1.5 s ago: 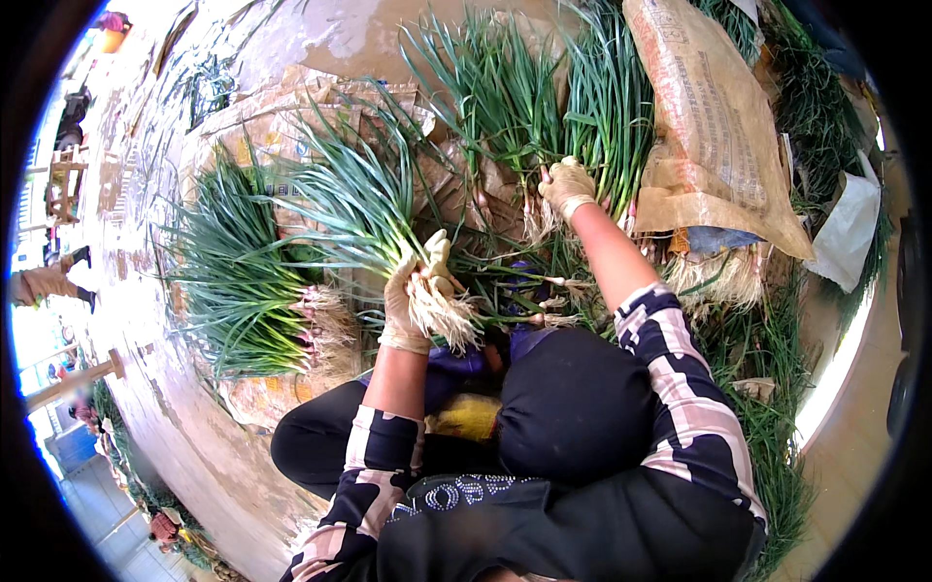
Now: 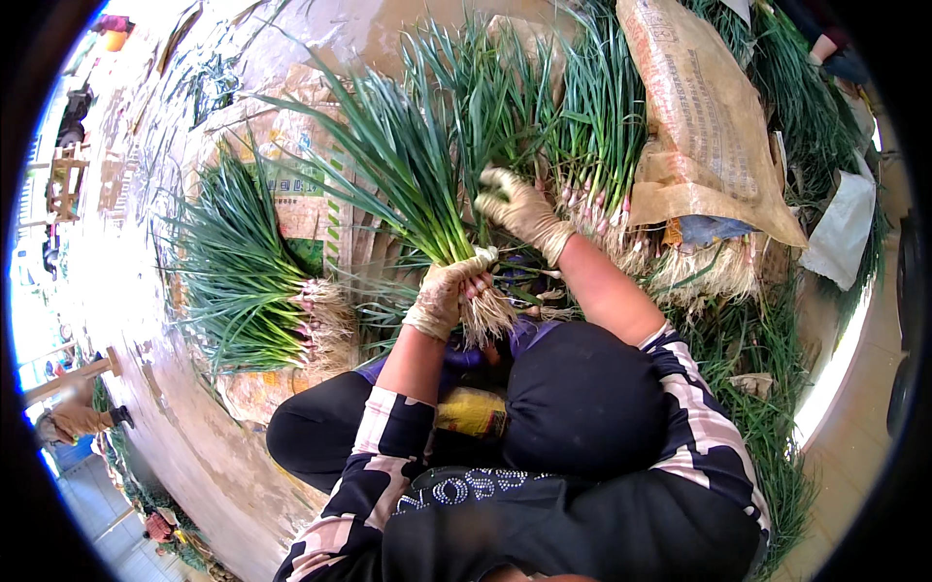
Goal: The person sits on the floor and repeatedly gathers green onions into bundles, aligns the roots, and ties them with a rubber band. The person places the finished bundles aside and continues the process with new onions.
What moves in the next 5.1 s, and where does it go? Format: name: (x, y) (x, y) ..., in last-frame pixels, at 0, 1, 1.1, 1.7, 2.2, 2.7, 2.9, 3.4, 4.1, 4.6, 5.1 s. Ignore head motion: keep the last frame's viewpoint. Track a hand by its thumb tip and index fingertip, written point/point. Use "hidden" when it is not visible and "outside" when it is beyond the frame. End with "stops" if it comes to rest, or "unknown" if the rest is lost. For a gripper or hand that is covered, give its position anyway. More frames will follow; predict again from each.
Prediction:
bunch of green onions: (434, 218) (394, 219) (393, 220) (408, 230) (412, 231) (372, 215) (404, 231) (415, 233) (403, 225) (379, 227) (404, 226)
single green onion: hidden (453, 168) (452, 169) (466, 188) (473, 188) (413, 158) hidden hidden hidden hidden hidden
single green onion: hidden hidden hidden hidden hidden hidden hidden (486, 173) (426, 196) hidden hidden
left hand: (480, 260)/(487, 261) (432, 244)/(451, 235) (429, 247)/(449, 237) (444, 264)/(463, 257) (454, 268)/(469, 260) (406, 257)/(433, 226) (419, 259)/(440, 233) (440, 263)/(456, 237) (421, 256)/(450, 224) (392, 262)/(416, 224) (408, 253)/(431, 236)
right hand: (483, 200)/(488, 181) (586, 311)/(583, 284) (592, 329)/(586, 305) (465, 221)/(467, 198) (480, 223)/(482, 210) (503, 208)/(508, 201) (542, 210)/(556, 206) (509, 232)/(504, 234) (520, 252)/(529, 260) (534, 246)/(533, 222) (532, 207)/(539, 192)

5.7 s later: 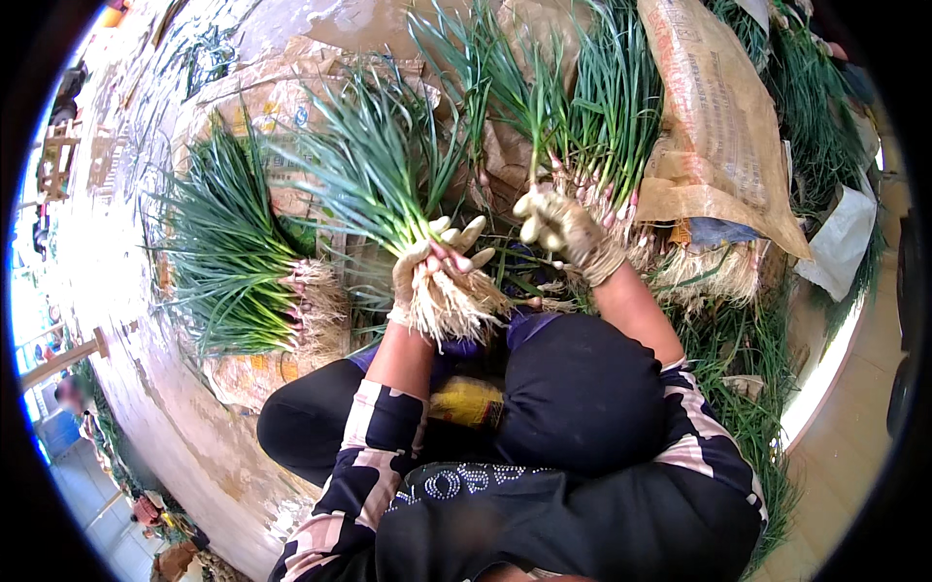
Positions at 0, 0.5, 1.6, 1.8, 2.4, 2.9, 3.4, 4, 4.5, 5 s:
bunch of green onions: (405, 215) (432, 217) (403, 208) (367, 199) (407, 215) (433, 200) (418, 208) (376, 219) (391, 208) (431, 212)
single green onion: (536, 148) (501, 176) (460, 168) (414, 152) hidden hidden hidden hidden hidden hidden
single green onion: hidden hidden hidden hidden (534, 146) (497, 167) (484, 166) (418, 172) hidden hidden
single green onion: hidden hidden hidden hidden hidden hidden (526, 163) (526, 163) (544, 171) (521, 173)
left hand: (424, 244)/(448, 220) (455, 247)/(475, 252) (413, 242)/(431, 220) (393, 233)/(410, 203) (419, 244)/(445, 212) (447, 221)/(481, 206) (445, 242)/(466, 231) (394, 247)/(411, 220) (421, 246)/(444, 212) (454, 243)/(476, 217)
right hand: (540, 193)/(523, 209) (522, 192)/(519, 185) (498, 197)/(496, 197) (532, 186)/(542, 167) (541, 175)/(526, 174) (503, 260)/(489, 262) (477, 220)/(483, 217) (516, 182)/(519, 199) (546, 166)/(545, 175) (573, 158)/(571, 162)

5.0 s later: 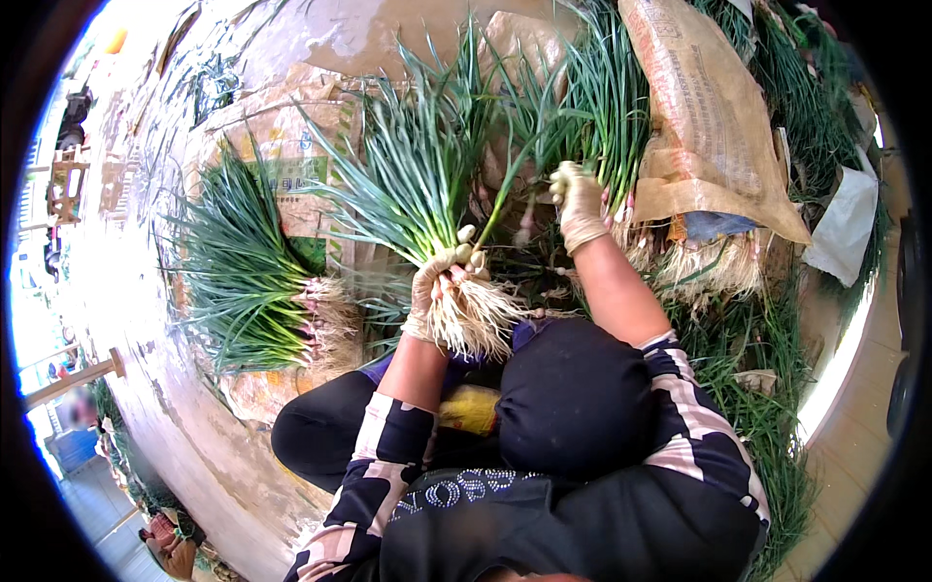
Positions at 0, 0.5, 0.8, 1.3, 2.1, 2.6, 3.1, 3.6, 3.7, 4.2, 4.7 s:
bunch of green onions: (430, 226) (428, 223) (436, 233) (367, 223) (403, 234) (428, 231) (405, 227) (365, 233) (375, 233) (383, 232) (388, 214)
single green onion: (508, 182) (500, 177) (499, 185) (385, 175) hidden hidden hidden hidden hidden hidden hidden
single green onion: hidden hidden hidden (537, 152) (554, 171) (467, 189) (463, 191) hidden hidden hidden hidden
thin green onion: (470, 136) (470, 136) (470, 136) (470, 136) (470, 136) (472, 128) (475, 117) (478, 103) (509, 109) (509, 109) hidden
left hand: (452, 254)/(473, 228) (453, 254)/(469, 235) (474, 261)/(481, 249) (383, 255)/(405, 221) (426, 267)/(444, 237) (446, 265)/(465, 270) (414, 263)/(437, 238) (364, 264)/(389, 236) (377, 263)/(400, 236) (398, 265)/(414, 233) (417, 242)/(429, 221)
right hand: (566, 165)/(565, 168) (494, 208)/(473, 215) (498, 217)/(506, 214) (516, 226)/(535, 243) (537, 204)/(537, 196) (465, 234)/(466, 246) (493, 225)/(508, 219) (511, 160)/(512, 158) (562, 152)/(553, 151) (588, 336)/(594, 325) (522, 127)/(523, 127)

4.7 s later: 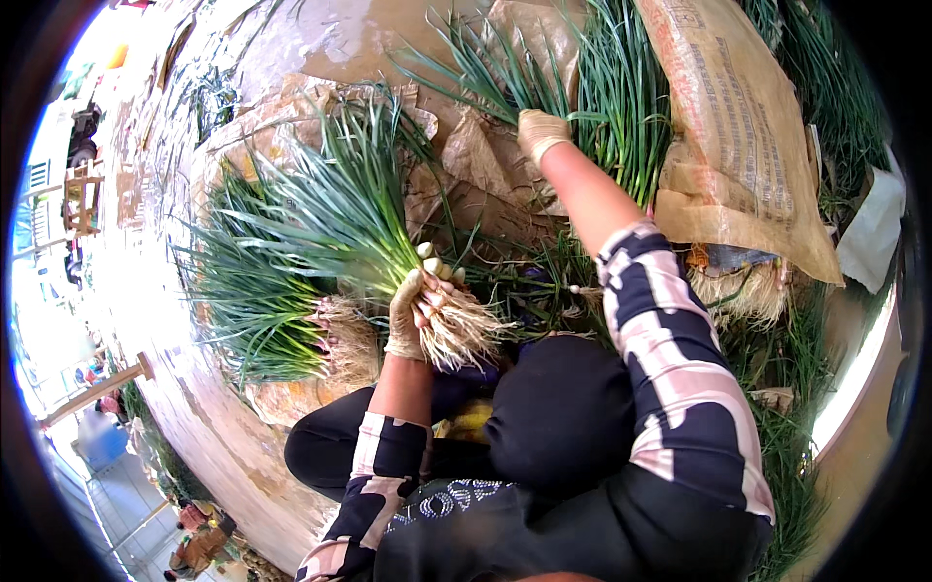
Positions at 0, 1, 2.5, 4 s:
bunch of green onions: (386, 244) (427, 245) (398, 251) (410, 254)
left hand: (416, 273)/(430, 247) (432, 274)/(456, 245) (405, 284)/(422, 260) (418, 280)/(455, 252)
right hand: (530, 128)/(532, 126) (548, 171)/(560, 160) (574, 173)/(588, 173) (513, 230)/(527, 249)

